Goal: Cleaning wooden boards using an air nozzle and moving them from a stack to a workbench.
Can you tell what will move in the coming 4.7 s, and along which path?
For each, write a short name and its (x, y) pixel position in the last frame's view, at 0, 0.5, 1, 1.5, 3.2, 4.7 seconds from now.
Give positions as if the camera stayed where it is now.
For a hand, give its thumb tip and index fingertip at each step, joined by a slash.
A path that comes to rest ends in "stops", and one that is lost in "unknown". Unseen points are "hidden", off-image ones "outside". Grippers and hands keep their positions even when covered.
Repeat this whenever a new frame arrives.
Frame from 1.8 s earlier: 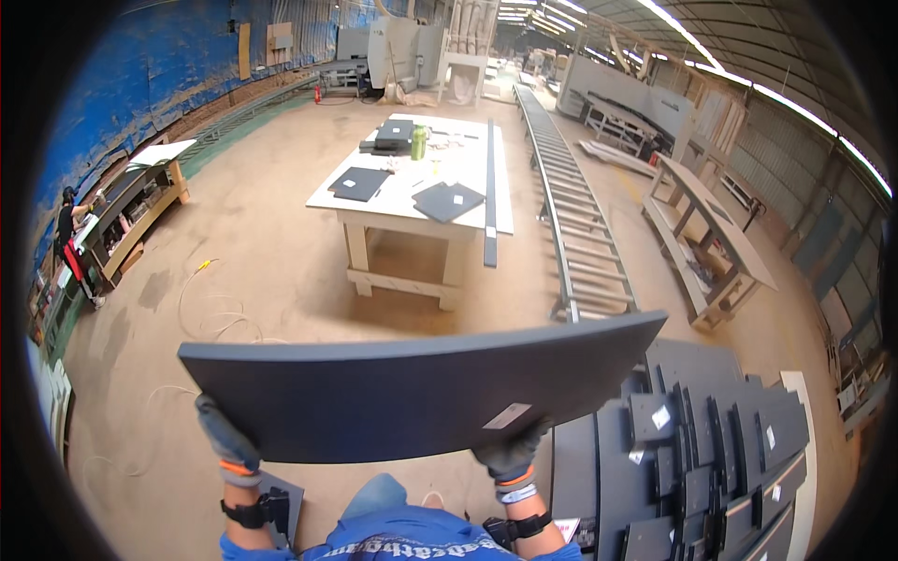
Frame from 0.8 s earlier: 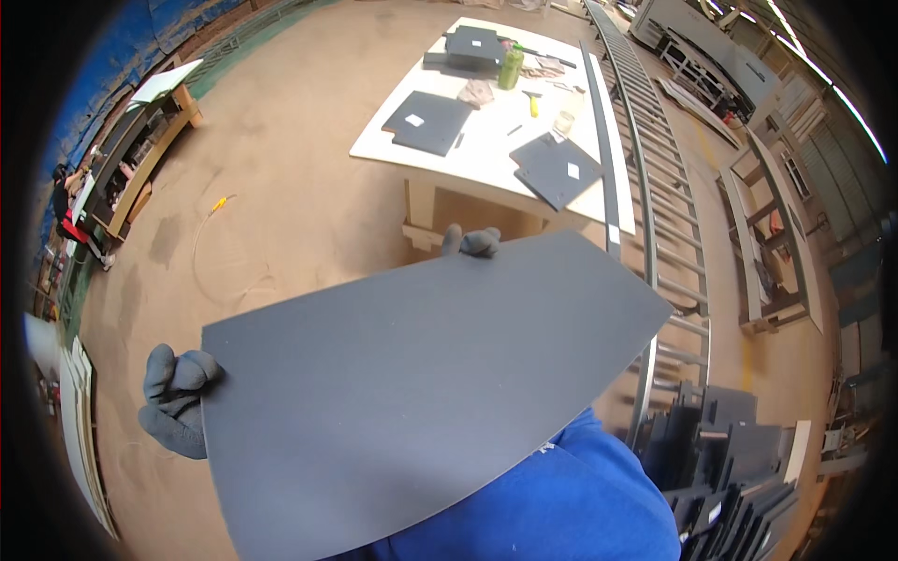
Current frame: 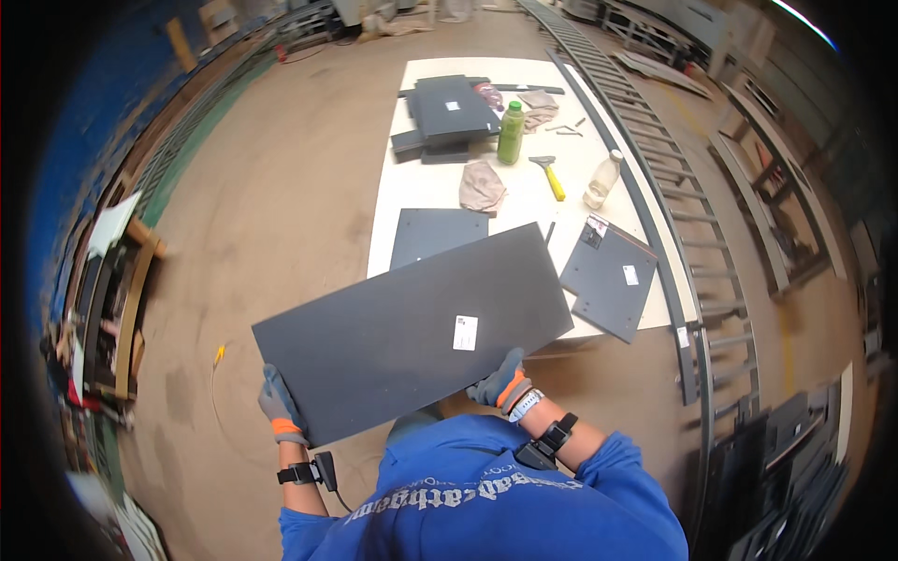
plain dark gray rectangular board: (417, 330) (399, 297) (442, 268) (450, 267) hidden hidden
left hand: (264, 368)/(281, 381) (275, 288)/(285, 307) (342, 250)/(346, 270) (352, 276)/(353, 288) outside unknown
right hand: (498, 347)/(469, 345) (444, 315)/(426, 319) (515, 339)/(495, 346) (538, 451)/(523, 455) outside unknown

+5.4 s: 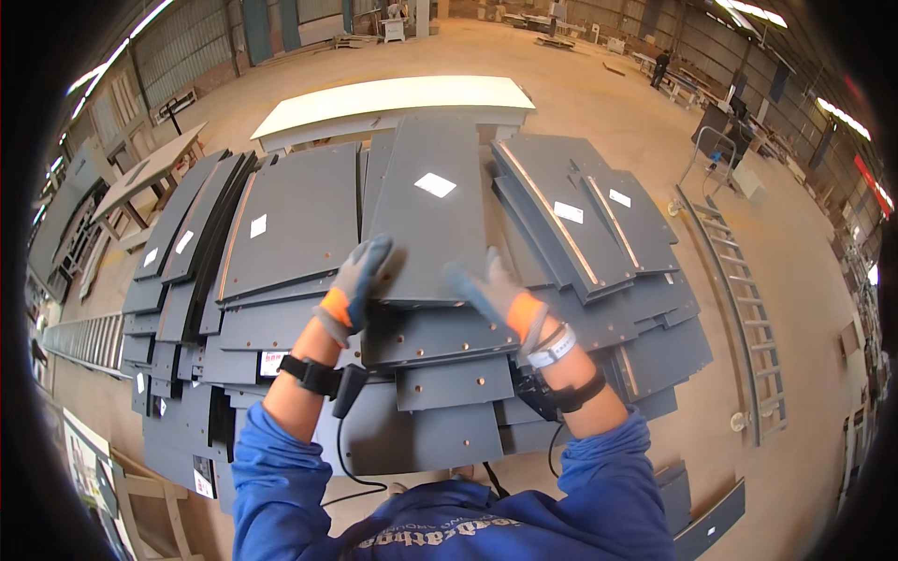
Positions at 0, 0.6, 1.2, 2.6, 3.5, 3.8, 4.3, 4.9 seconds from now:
bundle of narrow dark gray boards: (428, 208) (442, 208) (417, 287) (209, 417) hidden hidden hidden hidden
left hand: (392, 276)/(383, 237) (356, 310)/(367, 274) (320, 424)/(324, 403) outside/(232, 546) unknown
right hand: (453, 269)/(486, 256) (421, 304)/(468, 265) (449, 325)/(435, 309) (269, 362)/(268, 317) unknown

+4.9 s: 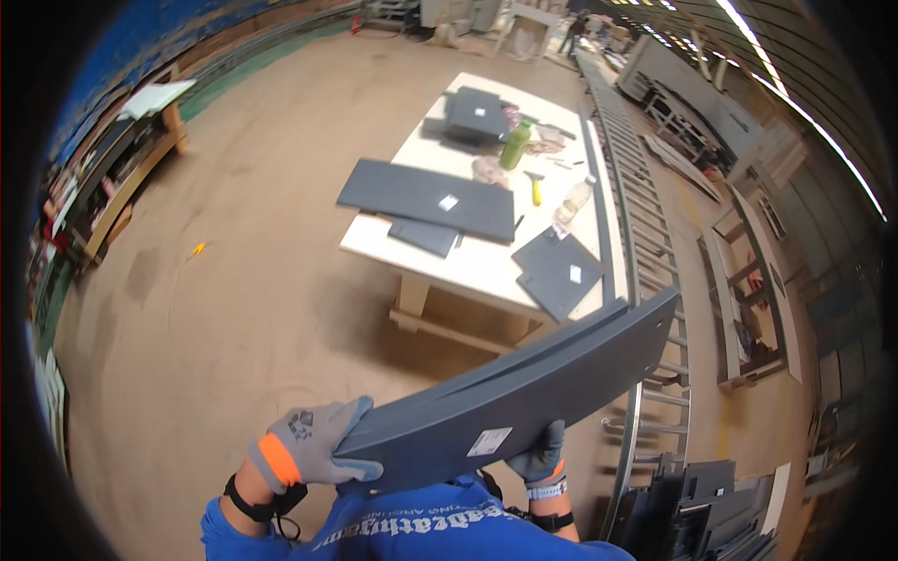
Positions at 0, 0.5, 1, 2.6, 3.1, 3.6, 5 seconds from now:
bundle of narrow dark gray boards: (512, 400) (476, 258) (418, 217) (463, 216) stops
left hand: (378, 472)/(362, 415) (381, 248)/(372, 226) (370, 178)/(370, 184) (450, 339)/(474, 337) (516, 511)/(531, 507) outside unknown
right hand: (560, 421)/(523, 394) (516, 269)/(487, 260) (452, 216)/(437, 216) (421, 464)/(412, 457) (363, 508)/(364, 497) (352, 519)/(351, 509) unknown

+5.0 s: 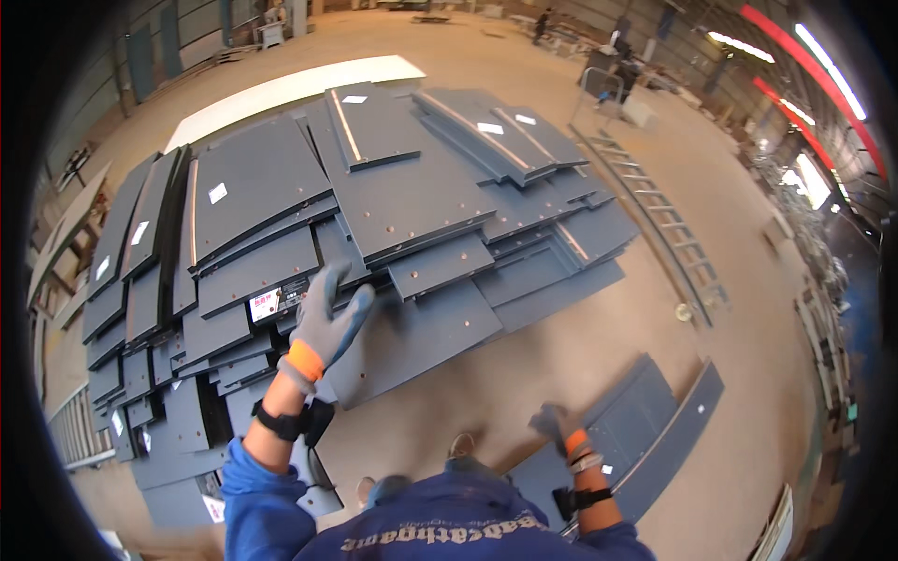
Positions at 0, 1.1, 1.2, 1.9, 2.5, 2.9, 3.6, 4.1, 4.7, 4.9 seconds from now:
narrow gray board with groove: (373, 126) (394, 144) (395, 148) (408, 171) (415, 166) (406, 161) (426, 157) (447, 138) (504, 150) (505, 150)
narrow gray board with groove: (481, 133) (481, 133) (481, 133) (481, 133) (501, 157) (481, 173) (487, 163) (493, 161) hidden hidden
left hand: (371, 300)/(351, 269) (457, 192)/(411, 160) (461, 199)/(414, 165) (460, 226)/(444, 202) (450, 228)/(445, 206) (448, 254)/(433, 200) (481, 241)/(482, 216) (501, 192)/(488, 148) (557, 208)/(551, 175) (550, 215)/(518, 179)
right hand: (547, 410)/(538, 412) (571, 166)/(571, 162) (566, 165)/(565, 162) (529, 164)/(518, 169) (534, 190)/(522, 184) (527, 210)/(514, 198) (541, 214)/(531, 196) (546, 200)/(534, 191) (555, 166)/(522, 178) (544, 176)/(519, 187)

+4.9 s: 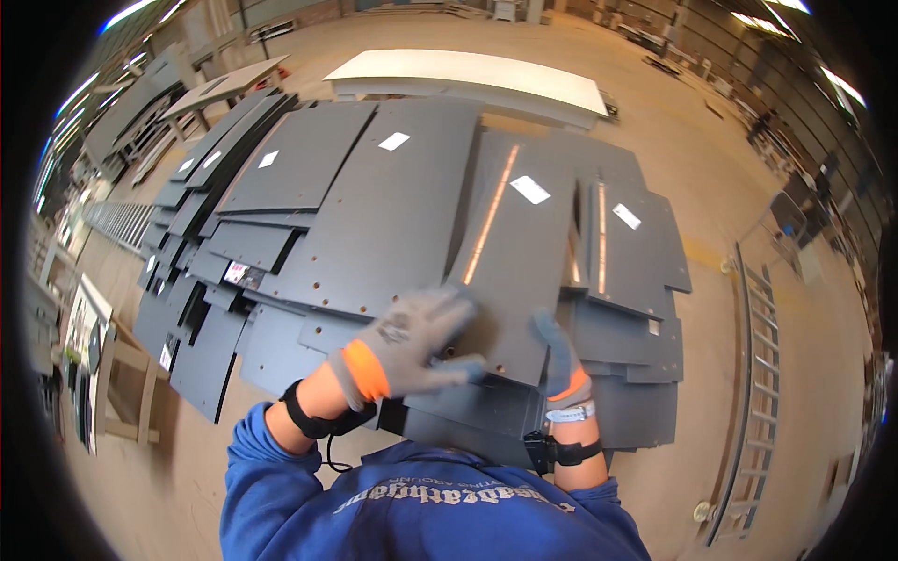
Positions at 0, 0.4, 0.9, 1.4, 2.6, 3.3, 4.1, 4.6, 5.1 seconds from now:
wide dark gray board with drilled holes: (390, 203) (390, 203) (378, 222) (368, 221) (319, 355) (179, 383) (130, 519) (116, 500) (107, 508)
narrow gray board with groove: (512, 250) (538, 254) (538, 244) (538, 244) (538, 244) (538, 244) hidden hidden hidden
left hand: (464, 376)/(464, 304) (352, 326)/(335, 254) (295, 266)/(296, 268) (297, 302)/(299, 318) (246, 498)/(252, 468) (187, 549)/(175, 521) unknown
right hand: (548, 311)/(513, 305) (581, 300)/(556, 290) (557, 367)/(549, 349) (433, 350)/(429, 363) (407, 361)/(380, 352) (225, 424)/(206, 406) (171, 476)/(168, 487) (149, 475)/(150, 488) (131, 481)/(136, 494)

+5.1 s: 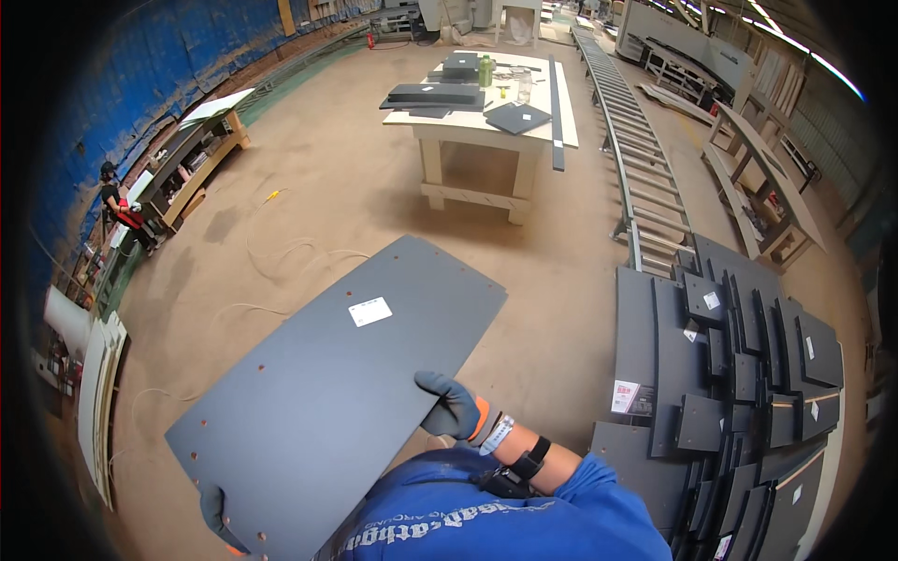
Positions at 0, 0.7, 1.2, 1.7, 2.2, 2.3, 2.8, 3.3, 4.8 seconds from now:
wide dark gray board with drilled holes: (337, 386) (411, 259) (417, 167) (425, 120) (428, 95) (427, 94) (411, 98) (421, 82) (434, 100)
left hand: (223, 500)/(208, 465) (321, 246)/(332, 242) (348, 146)/(356, 149) (370, 95)/(378, 98) (379, 76)/(386, 80) (379, 76)/(386, 80) (375, 80)/(383, 87) (379, 69)/(387, 74) (377, 49)/(381, 52)
right hand: (425, 376)/(399, 374) (474, 254)/(458, 260) (471, 164)/(456, 167) (468, 114)/(458, 121) (462, 89)/(455, 95) (459, 87)/(453, 93) (433, 86)/(428, 91) (438, 69)/(434, 74) (450, 108)/(444, 115)

